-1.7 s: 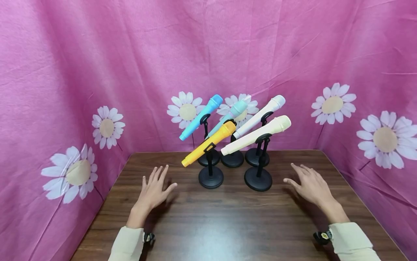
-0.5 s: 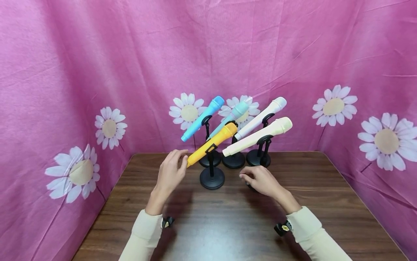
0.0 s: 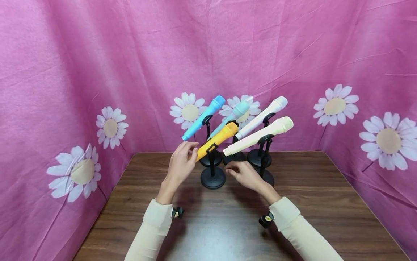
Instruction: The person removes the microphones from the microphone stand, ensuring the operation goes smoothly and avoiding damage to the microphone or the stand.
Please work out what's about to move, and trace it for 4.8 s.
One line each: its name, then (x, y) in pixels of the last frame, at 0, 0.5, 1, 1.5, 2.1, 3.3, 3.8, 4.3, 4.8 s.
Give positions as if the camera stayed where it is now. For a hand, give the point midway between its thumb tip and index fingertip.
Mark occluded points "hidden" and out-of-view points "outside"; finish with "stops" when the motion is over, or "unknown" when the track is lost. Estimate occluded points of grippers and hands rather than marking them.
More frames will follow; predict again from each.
yellow-orange microphone: (212, 144) (212, 144) (211, 143) (211, 143) (210, 146) (208, 156) (213, 161) (221, 164) (224, 165)
black microphone stand: (212, 167) (212, 167) (212, 168) (212, 168) (211, 170) (209, 181) (210, 187) (217, 189) (219, 190)
left hand: (201, 147) (212, 143) (218, 143) (219, 143) (219, 146) (213, 157) (217, 164) (225, 166) (228, 167)
right hand: (230, 172) (220, 161) (213, 162) (213, 161) (212, 164) (208, 176) (211, 183) (218, 187) (220, 185)

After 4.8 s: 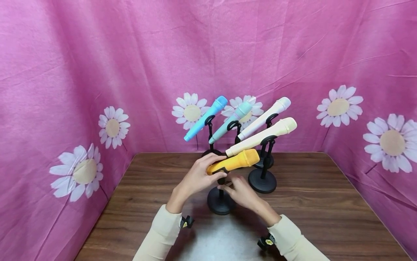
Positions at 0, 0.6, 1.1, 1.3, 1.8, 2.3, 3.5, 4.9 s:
yellow-orange microphone: (226, 165) (228, 165) (229, 165) (229, 164) (229, 164) (227, 164) (222, 164) (214, 167)
left hand: (231, 168) (233, 168) (234, 168) (234, 168) (233, 168) (233, 168) (228, 166) (218, 173)

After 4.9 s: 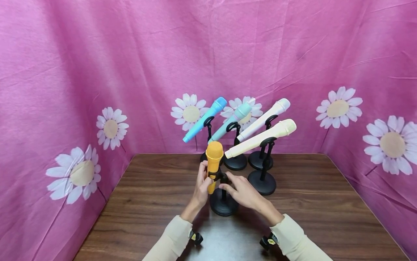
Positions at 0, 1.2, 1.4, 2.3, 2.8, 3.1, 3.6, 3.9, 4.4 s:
left hand: (217, 175) (215, 175) (213, 168) (216, 164) (215, 162) (215, 161) (214, 161) (214, 161) (213, 157)

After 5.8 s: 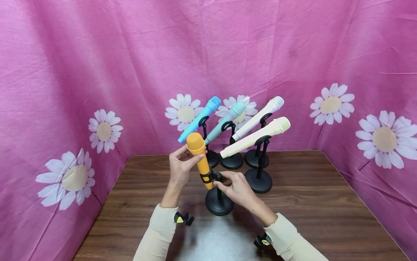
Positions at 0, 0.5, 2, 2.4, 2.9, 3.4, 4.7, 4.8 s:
yellow-orange microphone: (202, 162) (202, 160) (199, 152) (198, 152) (197, 148) (196, 146) (177, 132) (175, 132)
left hand: (206, 148) (206, 146) (202, 137) (202, 135) (201, 133) (198, 130) (177, 114) (175, 115)

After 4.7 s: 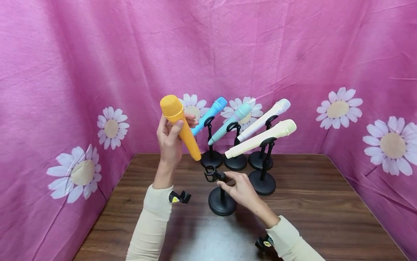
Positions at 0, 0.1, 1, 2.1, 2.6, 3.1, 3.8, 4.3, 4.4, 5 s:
yellow-orange microphone: (184, 130) (182, 131) (162, 137) (153, 148) (150, 155) (146, 165) (141, 177) (136, 185) (136, 186) (135, 190)
left hand: (184, 114) (182, 114) (165, 118) (158, 129) (158, 137) (155, 147) (148, 161) (143, 172) (143, 174) (142, 178)
right hand: (222, 181) (222, 181) (222, 182) (222, 183) (224, 191) stops

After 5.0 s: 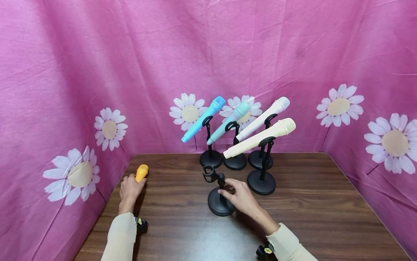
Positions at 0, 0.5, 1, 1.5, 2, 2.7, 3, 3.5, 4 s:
black microphone stand: (221, 190) (221, 190) (221, 190) (221, 190) (222, 190) (221, 190) (223, 191) (237, 188) (256, 186)
left hand: (141, 179) (142, 180) (142, 179) (161, 163) (201, 173) (215, 173) (218, 173) (232, 172) (253, 168)
right hand: (223, 191) (223, 191) (223, 191) (223, 191) (223, 192) (223, 195) (225, 195) (239, 193) (259, 189)

